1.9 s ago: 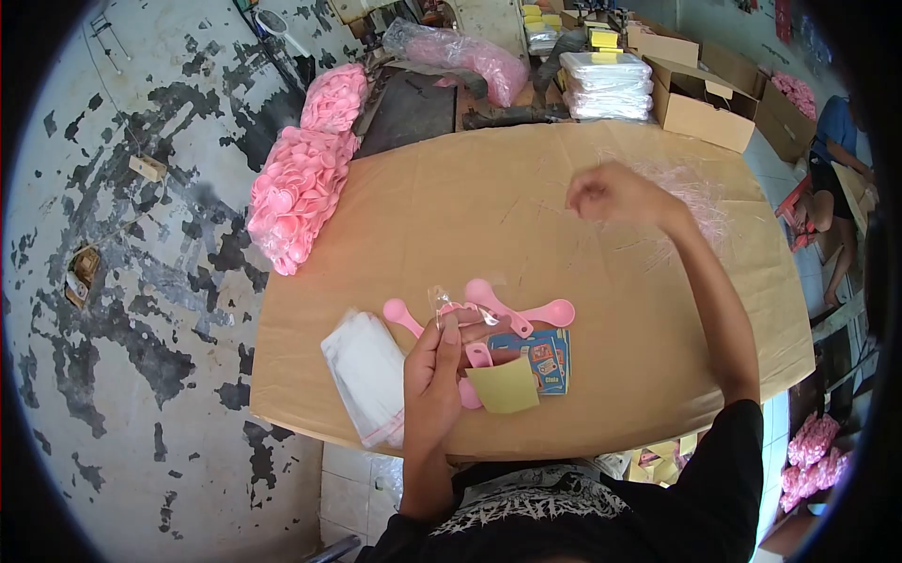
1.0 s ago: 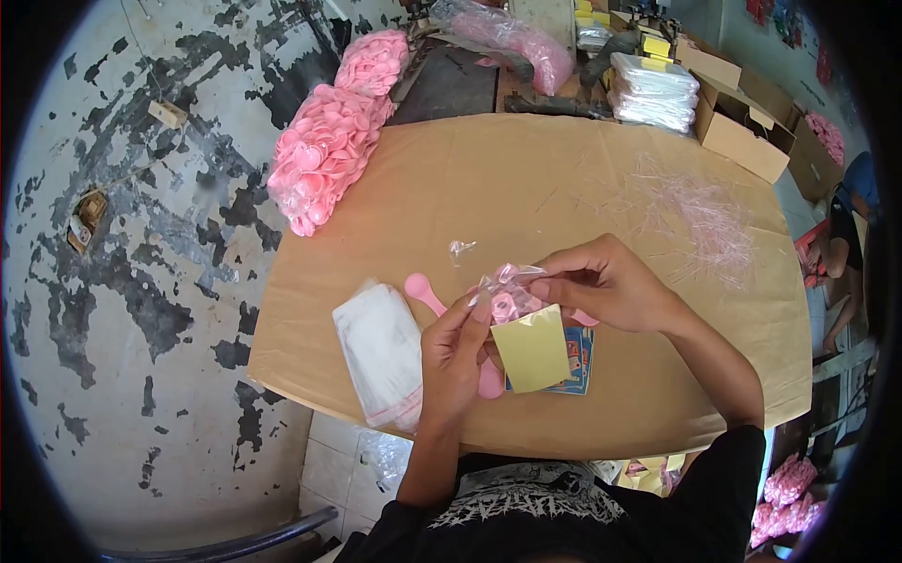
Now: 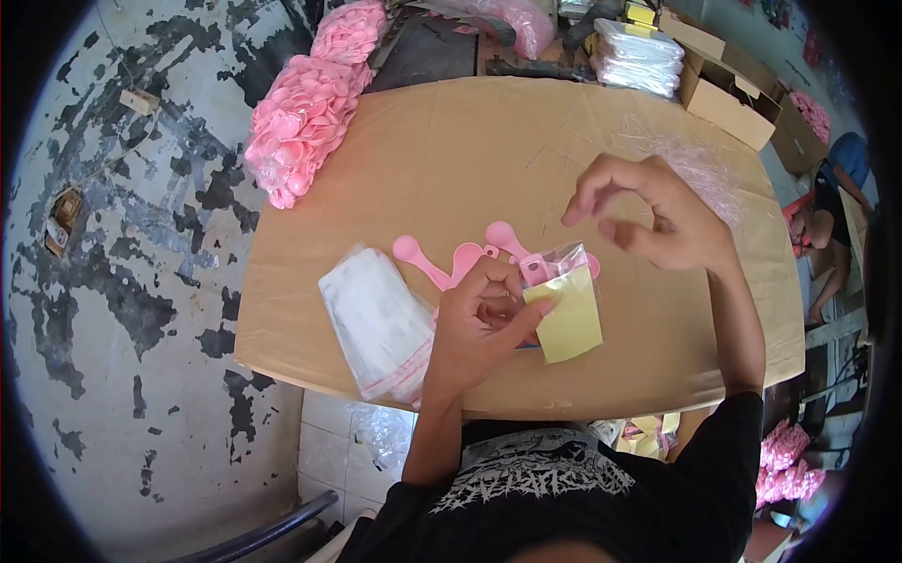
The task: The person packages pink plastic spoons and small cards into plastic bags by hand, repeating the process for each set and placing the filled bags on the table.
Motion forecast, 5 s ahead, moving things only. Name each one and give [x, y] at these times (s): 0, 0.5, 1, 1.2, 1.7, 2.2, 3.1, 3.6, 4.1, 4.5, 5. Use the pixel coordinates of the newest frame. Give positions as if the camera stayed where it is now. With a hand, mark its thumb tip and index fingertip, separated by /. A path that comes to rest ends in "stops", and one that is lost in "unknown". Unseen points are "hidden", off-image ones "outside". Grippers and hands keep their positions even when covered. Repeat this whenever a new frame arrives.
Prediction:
clear packet with pink spoon and yellow-backed card: [564, 305] [661, 368] hidden hidden hidden hidden hidden hidden hidden hidden hidden
clear plastic bag: hidden hidden hidden hidden [378, 315] [387, 288] [398, 272] [410, 273] [477, 291] [486, 334] [396, 332]
blue picture card with yellow back: [566, 322] [566, 322] [566, 322] [566, 322] [566, 322] [566, 322] [541, 264] [527, 294] [491, 297] [481, 331] [382, 339]
left hand: [541, 302]/[520, 292] [374, 376]/[365, 350] [398, 376]/[387, 355] [399, 371]/[392, 351] [396, 371]/[391, 349] [399, 342]/[423, 315] [433, 269]/[428, 247] [469, 274]/[464, 248] [516, 290]/[507, 263] [492, 340]/[492, 265] [414, 339]/[371, 301]
right hand: [599, 244]/[580, 224] [704, 366]/[693, 361] [741, 403]/[735, 390] [642, 317]/[634, 304] [411, 305]/[427, 299] [457, 321]/[448, 315] [566, 273]/[559, 267] [562, 306]/[550, 292] [540, 299]/[528, 289] [506, 321]/[509, 317] [527, 247]/[515, 247]

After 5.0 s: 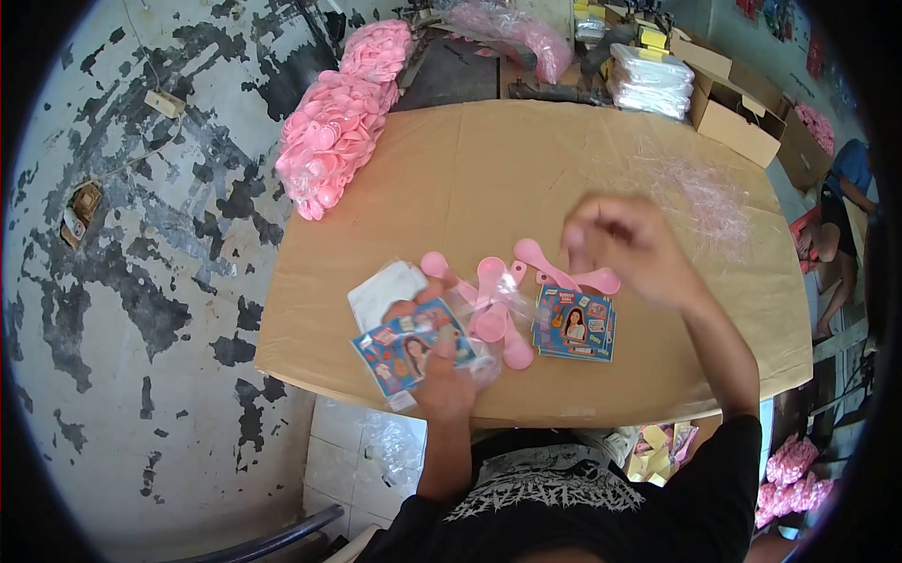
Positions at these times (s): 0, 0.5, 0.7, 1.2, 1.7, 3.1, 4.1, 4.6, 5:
clear plastic bag: [440, 335] [455, 326] [467, 319] [472, 324] [460, 303] [571, 289] [575, 335] [560, 329] [563, 324]
blue picture card with yellow back: [413, 348] [421, 341] [431, 338] [428, 343] [413, 336] [584, 327] [556, 378] [546, 363] [547, 360]
pink plastic spoon: [545, 265] [563, 190] [558, 245] [554, 255] [582, 191] [576, 299] [576, 338] [564, 322] [565, 323]
left hand: [458, 341]/[416, 305] [478, 330]/[423, 290] [493, 326]/[439, 290] [480, 322]/[432, 298] [442, 315]/[405, 289] [612, 326]/[600, 281] [568, 294]/[567, 286] [537, 280]/[552, 280] [541, 277]/[549, 272]
right hand: [564, 256]/[552, 257] [568, 232]/[570, 232] [563, 272]/[550, 271] [560, 281]/[548, 281] [586, 219]/[559, 232] [636, 221]/[636, 202] [592, 276]/[597, 263] [650, 180]/[641, 175] [646, 264]/[632, 257]

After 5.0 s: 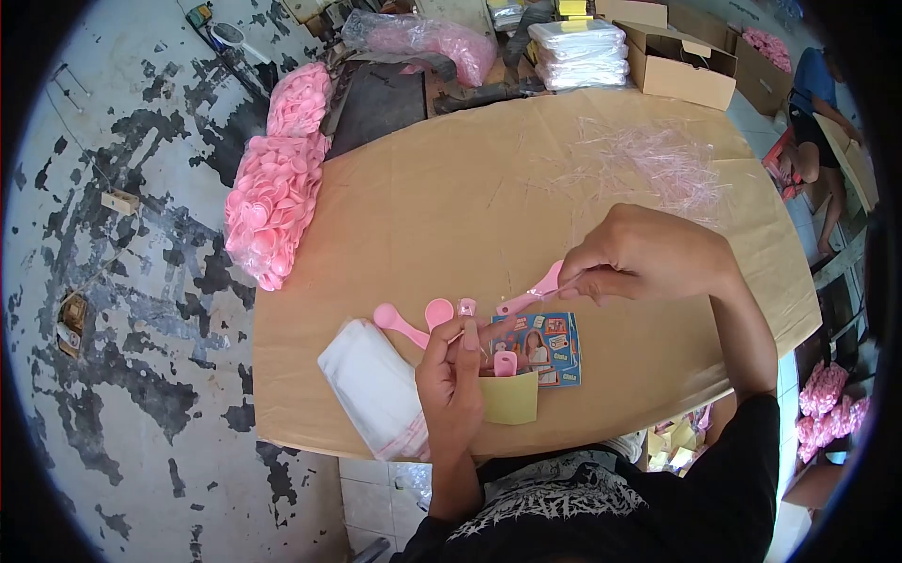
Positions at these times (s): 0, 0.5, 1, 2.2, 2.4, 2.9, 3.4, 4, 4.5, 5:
clear plastic bag: [500, 373] [497, 376] [485, 383] [490, 363] [496, 371] [498, 380] [507, 386] [553, 381] hidden hidden
blue picture card with yellow back: [506, 398] [503, 403] [493, 404] [497, 376] [502, 380] [500, 391] [508, 397] [556, 394] hidden hidden
pink plastic spoon: [505, 369] [500, 372] [483, 373] [478, 339] [481, 344] [491, 347] [496, 348] [543, 342] hidden hidden
left hand: [465, 332]/[478, 319] [462, 340]/[473, 326] [434, 345]/[446, 331] [440, 336]/[452, 308] [458, 344]/[464, 320] [453, 353]/[473, 334] [471, 370]/[478, 365] [483, 411]/[453, 372] [405, 528]/[416, 537] [381, 530]/[395, 541]
right hand: [580, 292]/[565, 284] [577, 279]/[557, 237] [639, 332]/[620, 338] [503, 326]/[483, 315] [504, 327]/[482, 320] [547, 335]/[514, 348] [555, 341]/[520, 353] [562, 364]/[527, 330] [665, 383]/[656, 362] [405, 373]/[420, 341]

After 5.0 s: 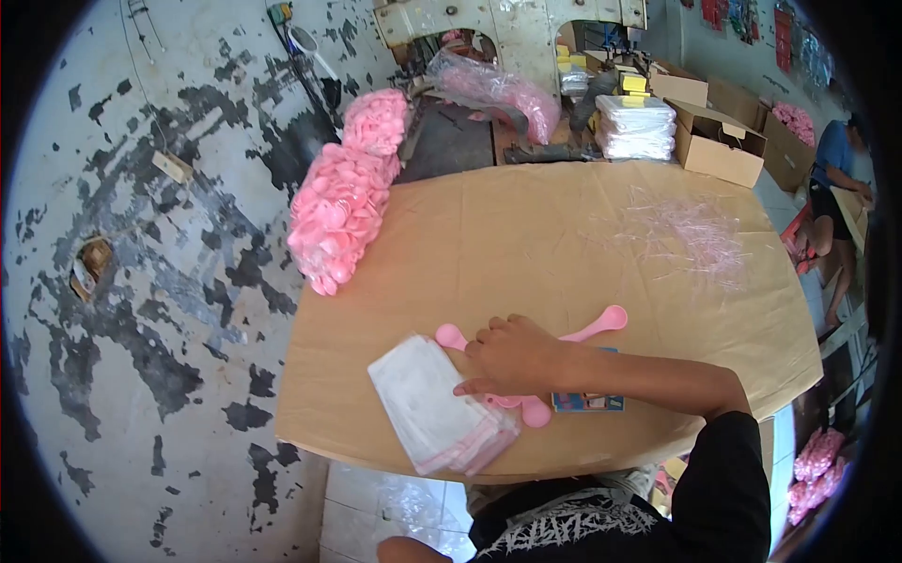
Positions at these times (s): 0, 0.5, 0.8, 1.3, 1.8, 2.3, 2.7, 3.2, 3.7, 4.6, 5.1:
clear plastic bag: hidden [446, 393] [473, 380] [495, 398] [512, 360] [512, 356] [504, 356] [548, 360] [559, 385] [512, 388] [520, 388]
blue picture card with yellow back: [588, 394] [588, 394] [588, 394] [588, 394] [588, 394] [567, 328] [563, 339] [542, 364] [543, 386] [478, 404] [484, 401]
pink plastic spoon: [593, 327] [593, 327] [593, 327] [593, 327] [593, 327] [593, 327] [593, 327] [593, 327] [593, 327] [584, 285] [608, 297]
left hand: [418, 540]/[423, 555] [462, 454]/[445, 431] [464, 448]/[453, 425] [518, 394]/[536, 367] [523, 356]/[519, 333] [511, 355]/[514, 335] [504, 358]/[498, 334] [554, 356]/[549, 330] [559, 388]/[535, 334] [505, 388]/[483, 363] [516, 384]/[492, 361]
right hand: [470, 387]/[485, 360] [469, 394]/[480, 385] [480, 344]/[474, 342] [583, 388]/[572, 371] [607, 343]/[581, 328] [590, 341]/[573, 291] [590, 335]/[576, 326] [584, 357]/[566, 348] [566, 383]/[570, 381] [601, 323]/[586, 308] [611, 286]/[607, 280]

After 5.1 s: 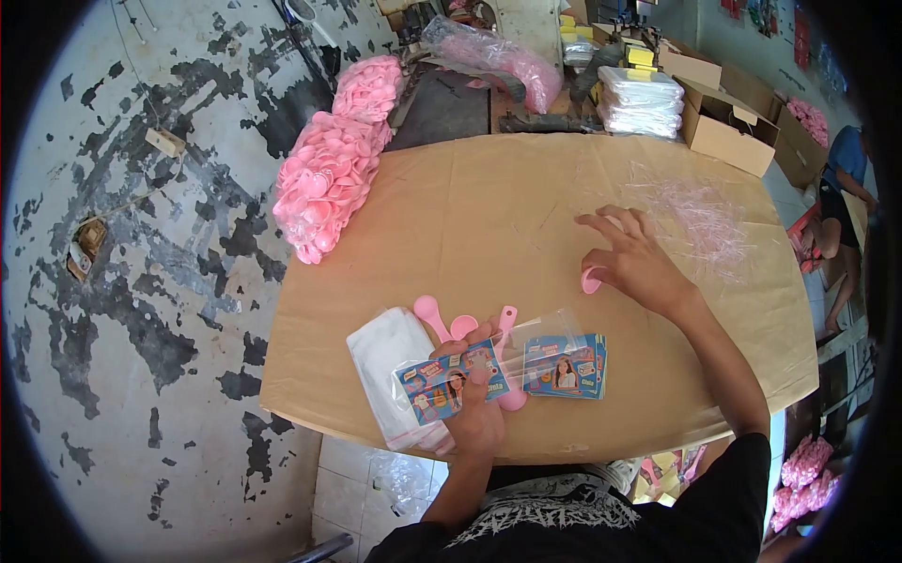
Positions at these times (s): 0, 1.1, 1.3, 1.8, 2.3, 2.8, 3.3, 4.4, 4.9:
clear plastic bag: [486, 372] [467, 352] [503, 354] [552, 355] [633, 342] [588, 349] [599, 367] [554, 349] [553, 353]
blue picture card with yellow back: [452, 381] [440, 363] [477, 365] [518, 360] [606, 352] [597, 386] [591, 400] [559, 376] [558, 379]
pink plastic spoon: [592, 279] [616, 301] [614, 354] [635, 370] [637, 349] [609, 345] [629, 365] [592, 334] [572, 330]
left hand: [483, 368]/[458, 341] [432, 355]/[431, 319] [472, 360]/[471, 315] [506, 367]/[511, 319] [506, 382]/[537, 307] [616, 376]/[613, 335] [575, 329]/[580, 302] [521, 314]/[529, 286] [521, 324]/[532, 302]
right hand: [598, 267]/[595, 260] [599, 315]/[594, 309] [593, 349]/[582, 338] [609, 383]/[609, 337] [691, 320]/[698, 305] [632, 288]/[635, 263] [605, 322]/[604, 305] [632, 269]/[616, 248] [569, 337]/[548, 318]

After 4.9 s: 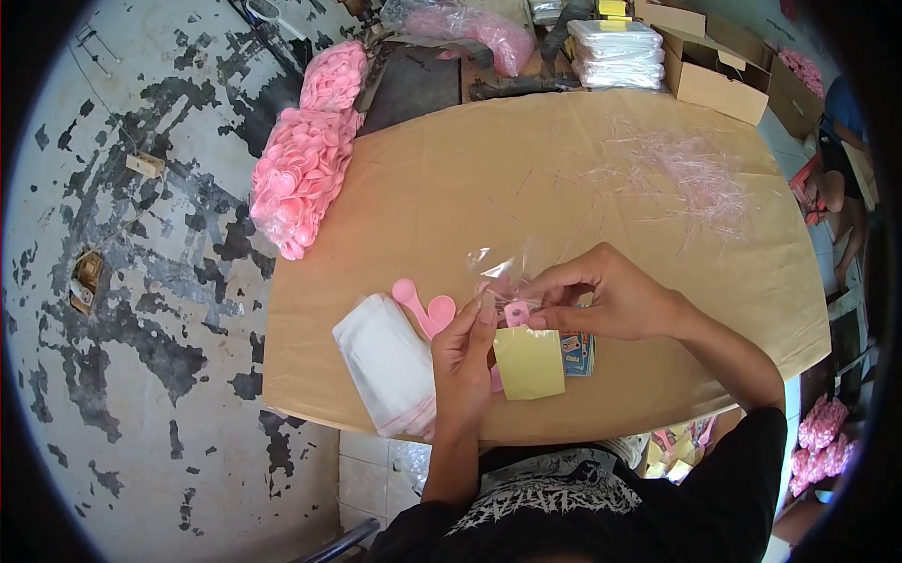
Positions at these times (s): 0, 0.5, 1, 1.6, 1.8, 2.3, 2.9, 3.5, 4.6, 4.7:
clear plastic bag: [521, 335] [537, 348] [550, 354] [675, 407] hidden hidden hidden hidden hidden hidden
blue picture card with yellow back: [530, 362] [541, 358] [553, 363] [679, 414] hidden hidden hidden hidden hidden hidden
pink plastic spoon: [517, 317] [525, 317] [541, 321] [659, 386] hidden hidden hidden hidden hidden hidden
clear plastic bag: hidden hidden hidden hidden hidden [389, 366] [380, 377] [399, 348] [440, 372] [435, 378]
blue picture card with yellow back: [576, 353] [576, 353] [576, 353] [576, 353] [576, 353] [576, 353] [556, 312] [534, 272] [494, 348] [485, 360]
left hand: [484, 306]/[498, 280] [497, 325]/[509, 303] [501, 334]/[511, 328] [402, 407]/[393, 381] [394, 414]/[381, 389] [400, 418]/[396, 397] [418, 383]/[437, 346] [435, 336]/[431, 315] [411, 360]/[424, 306] [411, 371]/[419, 313]
right hand: [535, 317]/[512, 297] [561, 307]/[536, 305] [582, 300]/[570, 312] [684, 388]/[664, 379] [661, 367]/[652, 353] [407, 357]/[421, 347] [465, 373]/[457, 359] [554, 291]/[546, 285] [463, 359]/[458, 353] [464, 361]/[462, 357]

